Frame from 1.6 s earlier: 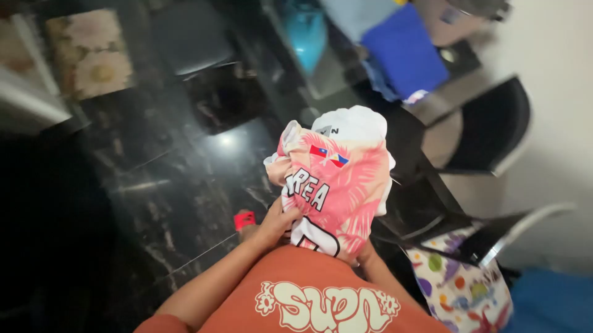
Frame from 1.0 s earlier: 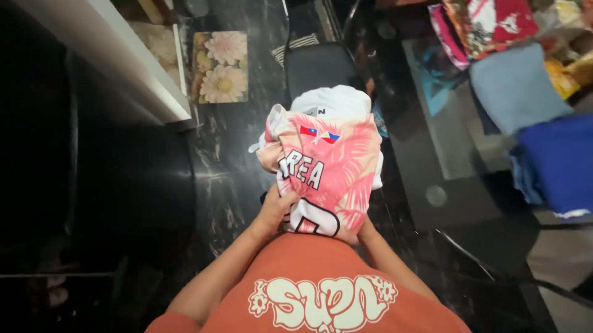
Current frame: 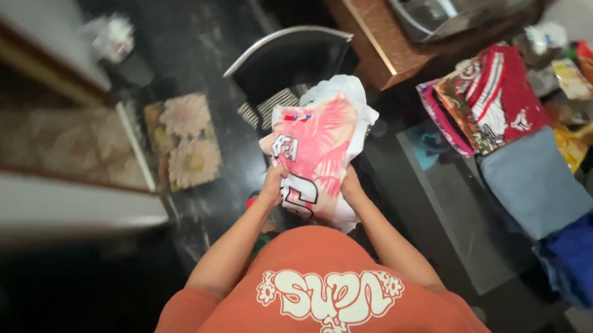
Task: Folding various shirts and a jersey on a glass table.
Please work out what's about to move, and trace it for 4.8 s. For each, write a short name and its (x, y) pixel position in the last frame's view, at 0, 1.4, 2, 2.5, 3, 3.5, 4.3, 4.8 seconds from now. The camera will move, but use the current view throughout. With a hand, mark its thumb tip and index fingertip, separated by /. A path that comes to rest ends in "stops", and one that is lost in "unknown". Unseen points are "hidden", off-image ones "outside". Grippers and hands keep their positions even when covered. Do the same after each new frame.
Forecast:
bundle of clothes with pink jersey and green shirt: (315, 157) (291, 159) (297, 140) (288, 158) (288, 166) (289, 163) (336, 171) (336, 171)
white T-shirt with black print: (341, 97) (312, 117) (313, 116) (299, 144) (310, 155) (314, 155) (343, 193) (389, 266)
left hand: (285, 176)/(285, 172) (273, 151)/(283, 145) (284, 140)/(296, 134) (274, 152)/(276, 143) (252, 171)/(259, 160) (262, 173)/(267, 158) (331, 160)/(344, 147) (363, 246)/(376, 246)
right hand: (330, 165)/(330, 155) (292, 175)/(295, 169) (292, 147)/(290, 144) (308, 160)/(309, 157) (263, 187)/(265, 184) (307, 154)/(314, 148) (385, 217)/(389, 214) (460, 297)/(466, 284)

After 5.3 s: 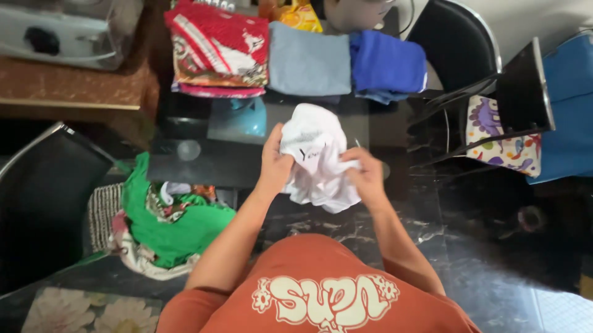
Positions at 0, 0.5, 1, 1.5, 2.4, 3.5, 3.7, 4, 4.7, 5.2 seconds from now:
white T-shirt with black print: (315, 157) (321, 175) (309, 153) (309, 153) (309, 153) (309, 153) (309, 153) (297, 156) (310, 132) (307, 128)
folded stack with gray-blue shirt on top: (309, 62) (309, 62) (309, 62) (317, 95) (382, 41) (394, 16) stops
left hand: (295, 148)/(293, 129) (296, 144)/(289, 129) (300, 128)/(299, 132) (281, 115)/(292, 110) (340, 57)/(322, 45) (362, 57)/(364, 27) (327, 92)/(330, 72) (281, 134)/(267, 112) (284, 128)/(286, 109) (292, 128)/(298, 101)
right hand: (351, 171)/(346, 160) (338, 146)/(339, 139) (348, 113)/(357, 115) (349, 124)/(356, 101) (416, 72)/(419, 64) (373, 40)/(389, 13) (365, 65)/(370, 45) (318, 134)/(320, 119) (330, 124)/(330, 110) (351, 123)/(343, 110)

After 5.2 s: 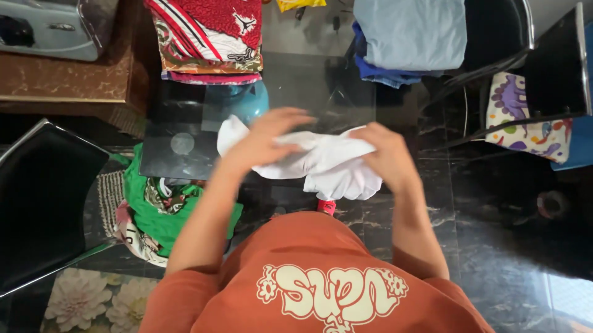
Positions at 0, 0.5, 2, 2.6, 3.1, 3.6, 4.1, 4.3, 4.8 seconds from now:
white T-shirt with black print: (315, 162) (339, 168) (318, 130) (314, 126) (318, 152) (314, 165) (310, 174) (315, 176) (339, 168)
left hand: (299, 153)/(305, 125) (295, 160)/(294, 143) (228, 174)/(230, 163) (228, 165)/(224, 156) (226, 173)/(224, 166) (280, 136)/(279, 107) (278, 148)/(285, 138) (278, 151)/(282, 145) (283, 161)/(277, 154)
right hand: (360, 150)/(352, 136) (408, 143)/(400, 131) (410, 188)/(405, 174) (409, 181)/(415, 170) (369, 188)/(360, 178) (388, 164)/(408, 144) (393, 148)/(402, 143) (395, 146)/(402, 144) (428, 144)/(428, 132)

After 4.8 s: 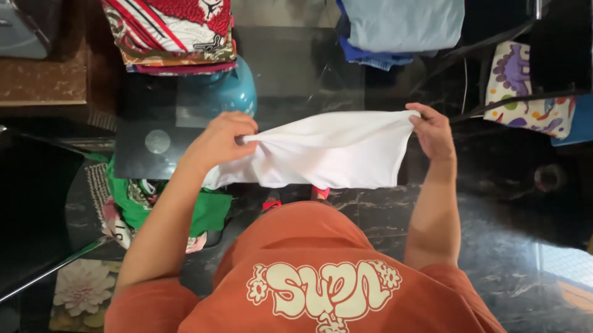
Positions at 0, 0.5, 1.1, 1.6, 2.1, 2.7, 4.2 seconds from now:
white T-shirt with black print: (315, 153) (337, 159) (335, 122) (321, 127) (302, 125) (299, 135) (251, 146)
left hand: (254, 147)/(248, 139) (215, 156)/(212, 147) (252, 73)/(250, 61) (252, 111)/(246, 93) (238, 154)/(229, 150) (227, 189)/(219, 183) (166, 176)/(157, 172)
right hand: (414, 119)/(414, 106) (487, 126)/(484, 124) (516, 77)/(508, 66) (434, 116)/(433, 111) (306, 158)/(303, 147) (261, 139)/(253, 124) (205, 109)/(188, 105)

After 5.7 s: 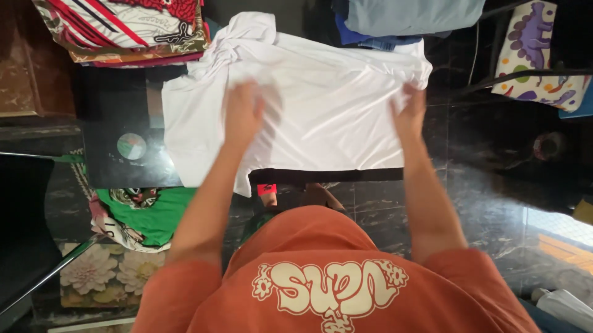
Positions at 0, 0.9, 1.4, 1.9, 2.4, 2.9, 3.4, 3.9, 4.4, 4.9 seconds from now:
white T-shirt with black print: (296, 111) (302, 93) (309, 104) (306, 97) (292, 103) (293, 110) (288, 112) (277, 111) stops
left hand: (262, 107)/(255, 87) (243, 144)/(244, 134) (206, 166)/(209, 155) (213, 129)/(211, 124) (211, 153)/(200, 133) (199, 144)/(195, 136) (205, 153)/(195, 146) (191, 153)/(185, 148) (195, 150)/(198, 146) (227, 155)/(227, 140)
right hand: (391, 102)/(404, 87) (407, 141)/(405, 137) (426, 162)/(423, 154) (418, 137)/(419, 132) (373, 109)/(371, 104) (254, 99)/(259, 88) (237, 92)/(241, 79) (268, 128)/(249, 131) (268, 135)/(277, 117) (261, 146)/(254, 128)

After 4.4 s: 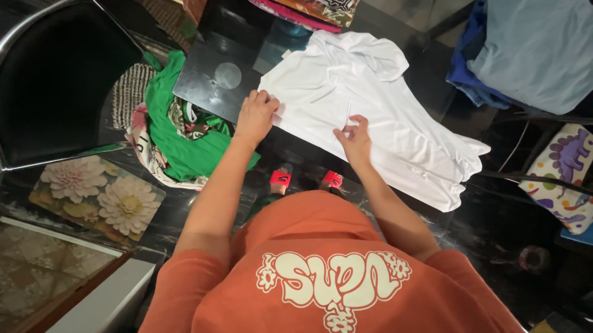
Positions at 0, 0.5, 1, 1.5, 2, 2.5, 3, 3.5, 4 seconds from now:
white T-shirt with black print: (366, 111) (362, 112) (367, 109) (356, 125) (374, 124) (363, 129) (388, 132) (380, 128) (370, 124)
left hand: (270, 111)/(275, 109) (293, 130)/(302, 116) (340, 129)/(348, 113) (382, 83)/(400, 75) (386, 57)/(391, 47) (366, 70)/(371, 63) (338, 49)/(336, 46) (329, 114)/(337, 102) (350, 144)/(351, 135)
right hand: (336, 131)/(352, 120) (327, 137)/(331, 118) (391, 144)/(398, 130) (460, 179)/(469, 176) (512, 149)/(513, 147) (473, 143)/(489, 130) (503, 168)/(513, 163) (473, 193)/(479, 184) (459, 195)/(462, 192)

